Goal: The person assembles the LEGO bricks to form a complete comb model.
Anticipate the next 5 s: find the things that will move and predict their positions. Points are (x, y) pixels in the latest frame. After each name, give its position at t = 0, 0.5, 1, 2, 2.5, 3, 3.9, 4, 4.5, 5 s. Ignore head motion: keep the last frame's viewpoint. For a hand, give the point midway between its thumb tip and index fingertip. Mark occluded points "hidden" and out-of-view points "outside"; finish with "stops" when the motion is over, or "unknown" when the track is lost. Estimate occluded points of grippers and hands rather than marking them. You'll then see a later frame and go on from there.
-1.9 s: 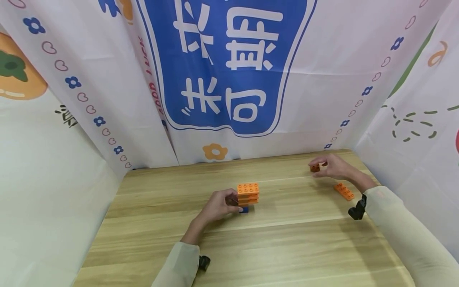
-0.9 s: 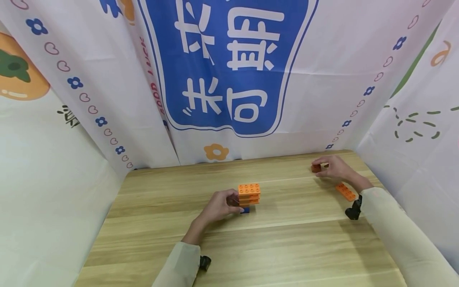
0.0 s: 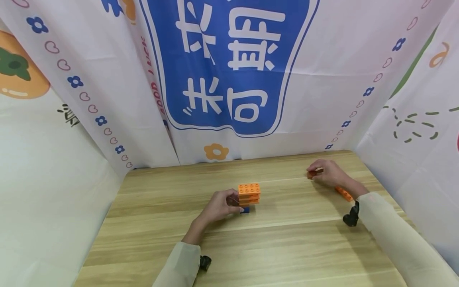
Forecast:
small brown square brick: (312, 174) (310, 175) (308, 176) (297, 178) (287, 179) (278, 181) (261, 183) (258, 183) (250, 185) (245, 186)
right hand: (303, 174) (302, 175) (300, 177) (288, 178) (278, 180) (270, 182) (253, 185) (250, 185) (242, 186) (237, 187)

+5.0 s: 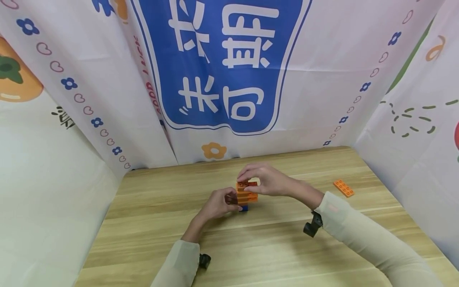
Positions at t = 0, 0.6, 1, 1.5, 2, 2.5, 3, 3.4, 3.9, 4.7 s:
right hand: (235, 186) (233, 185) (232, 186) (231, 186) (231, 185) (231, 184) (240, 182) (252, 182) (267, 184) (292, 186)

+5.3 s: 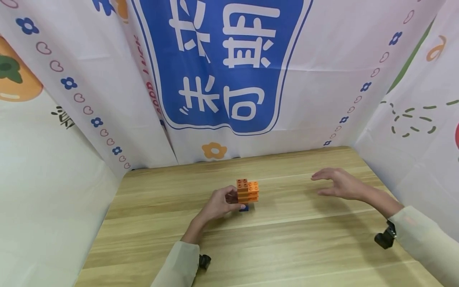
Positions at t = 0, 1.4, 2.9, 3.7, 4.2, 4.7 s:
flat orange 2x4 plate: hidden (343, 187) (344, 188) (340, 188) (330, 186) (322, 185)
right hand: (308, 186) (331, 187) (333, 188) (329, 187) (319, 187) (312, 186)

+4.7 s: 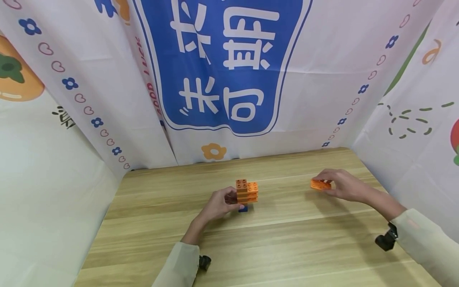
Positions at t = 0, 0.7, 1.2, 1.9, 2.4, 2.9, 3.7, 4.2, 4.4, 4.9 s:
flat orange 2x4 plate: (321, 185) (309, 182) (298, 179) (285, 178) (274, 179) (264, 179) (252, 182) (247, 181) stops
right hand: (311, 186) (299, 184) (289, 182) (275, 180) (265, 181) (255, 181) (243, 184) (239, 184) stops

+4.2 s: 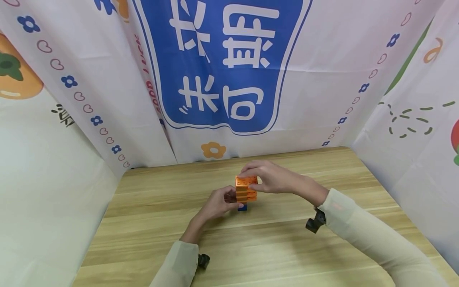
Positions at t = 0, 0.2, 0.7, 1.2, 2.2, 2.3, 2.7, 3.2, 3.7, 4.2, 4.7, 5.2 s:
orange and brown LEGO comb with blue base: (245, 196) (245, 196) (245, 197) (245, 197) (245, 196) (245, 197) (245, 196) (244, 195) (242, 190) (241, 185) stops
small brown square brick: (242, 188) (242, 188) (241, 188) (241, 188) (241, 188) (241, 189) (241, 188) (241, 186) (238, 175) (238, 167) stops
flat orange 2x4 plate: (247, 180) (246, 180) (246, 180) (246, 180) (246, 181) (246, 181) (246, 180) (246, 179) (244, 169) (242, 161) stops
left hand: (236, 200) (235, 200) (236, 200) (236, 200) (235, 201) (235, 200) (235, 200) (236, 197) (233, 190) (231, 185) stops
right hand: (238, 183) (237, 182) (234, 183) (233, 182) (234, 183) (236, 182) (243, 185) (243, 182) (242, 171) (240, 164) stops

